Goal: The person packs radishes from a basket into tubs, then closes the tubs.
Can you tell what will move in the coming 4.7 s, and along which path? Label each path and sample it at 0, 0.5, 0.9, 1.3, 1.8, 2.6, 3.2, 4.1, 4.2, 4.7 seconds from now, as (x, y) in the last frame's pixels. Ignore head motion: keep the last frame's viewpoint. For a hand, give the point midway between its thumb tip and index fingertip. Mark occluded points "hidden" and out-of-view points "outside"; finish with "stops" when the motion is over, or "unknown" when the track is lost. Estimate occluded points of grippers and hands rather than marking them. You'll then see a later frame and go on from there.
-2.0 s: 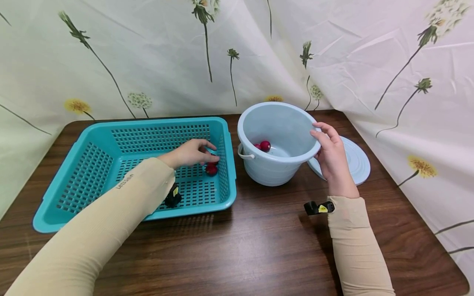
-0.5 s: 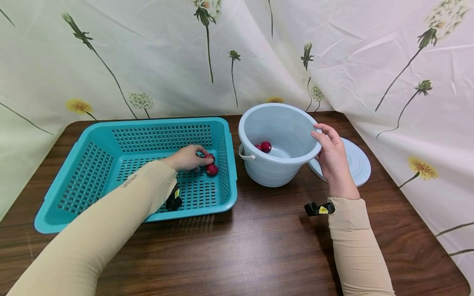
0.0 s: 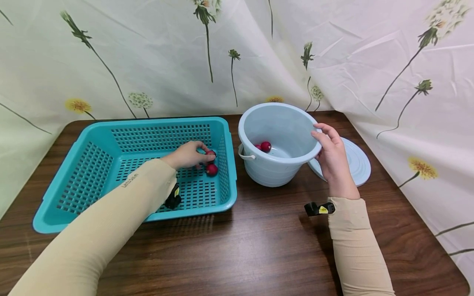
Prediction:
small red radish: (211, 155) (211, 153) (212, 150) (214, 145) (222, 137) (240, 122) (251, 124) (263, 122) (264, 124) (264, 126)
left hand: (202, 156) (203, 153) (204, 149) (206, 145) (214, 135) (232, 120) (242, 122) (254, 121) (255, 122) (256, 125)

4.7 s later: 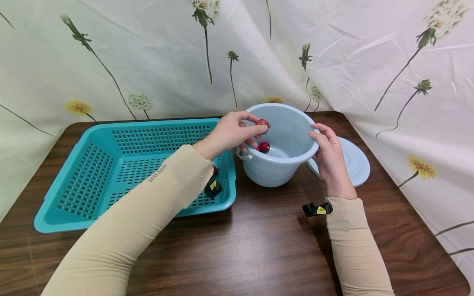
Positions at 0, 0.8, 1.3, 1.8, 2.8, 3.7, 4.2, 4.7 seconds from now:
small red radish: (262, 127) (262, 127) (259, 127) (287, 157) stops
left hand: (254, 126) (254, 126) (251, 125) (251, 126) (239, 126) (209, 140) (207, 153) (206, 160)

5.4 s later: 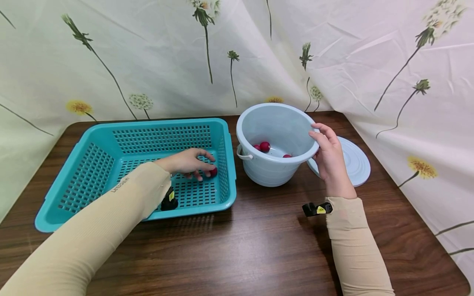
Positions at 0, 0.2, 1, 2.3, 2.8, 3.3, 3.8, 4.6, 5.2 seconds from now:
small red radish: (212, 171) (212, 172) (210, 173) (213, 167) (214, 159) (217, 145) (222, 135) (231, 127) (243, 130)
left hand: (205, 164) (204, 166) (202, 173) (204, 167) (205, 157) (209, 143) (213, 133) (221, 125) (232, 128)

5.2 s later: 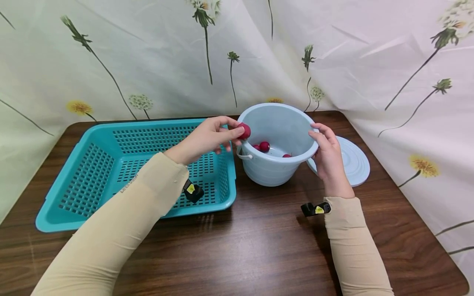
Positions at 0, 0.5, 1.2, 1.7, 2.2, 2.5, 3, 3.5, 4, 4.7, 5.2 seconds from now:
small red radish: (244, 132) (250, 133) (258, 133) hidden hidden hidden hidden hidden hidden hidden hidden
left hand: (233, 129) (241, 131) (248, 131) (248, 132) (259, 134) (272, 135) (296, 142) (337, 183) (321, 177) (300, 169) (305, 164)
right hand: (301, 127) (302, 128) (303, 129) (302, 129) (304, 128) (317, 126) (340, 122) (358, 123) (358, 127) (348, 139) (344, 146)

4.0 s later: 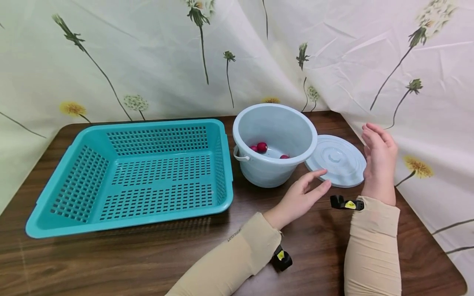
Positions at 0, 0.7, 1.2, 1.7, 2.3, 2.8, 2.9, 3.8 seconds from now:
left hand: (317, 176) (297, 168) (302, 163) (302, 157) (307, 154) (303, 154) (304, 155) unknown
right hand: (354, 125) (344, 137) (340, 144) (348, 149) (350, 150) (357, 150) (359, 150) unknown

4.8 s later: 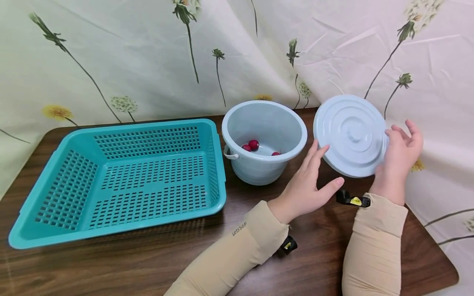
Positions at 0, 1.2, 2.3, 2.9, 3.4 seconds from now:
light blue round tub lid: (352, 136) (335, 121) (290, 118) (270, 121) hidden
left hand: (324, 161) (301, 150) (253, 143) (228, 134) unknown
right hand: (388, 123) (378, 110) (324, 115) (302, 121) unknown

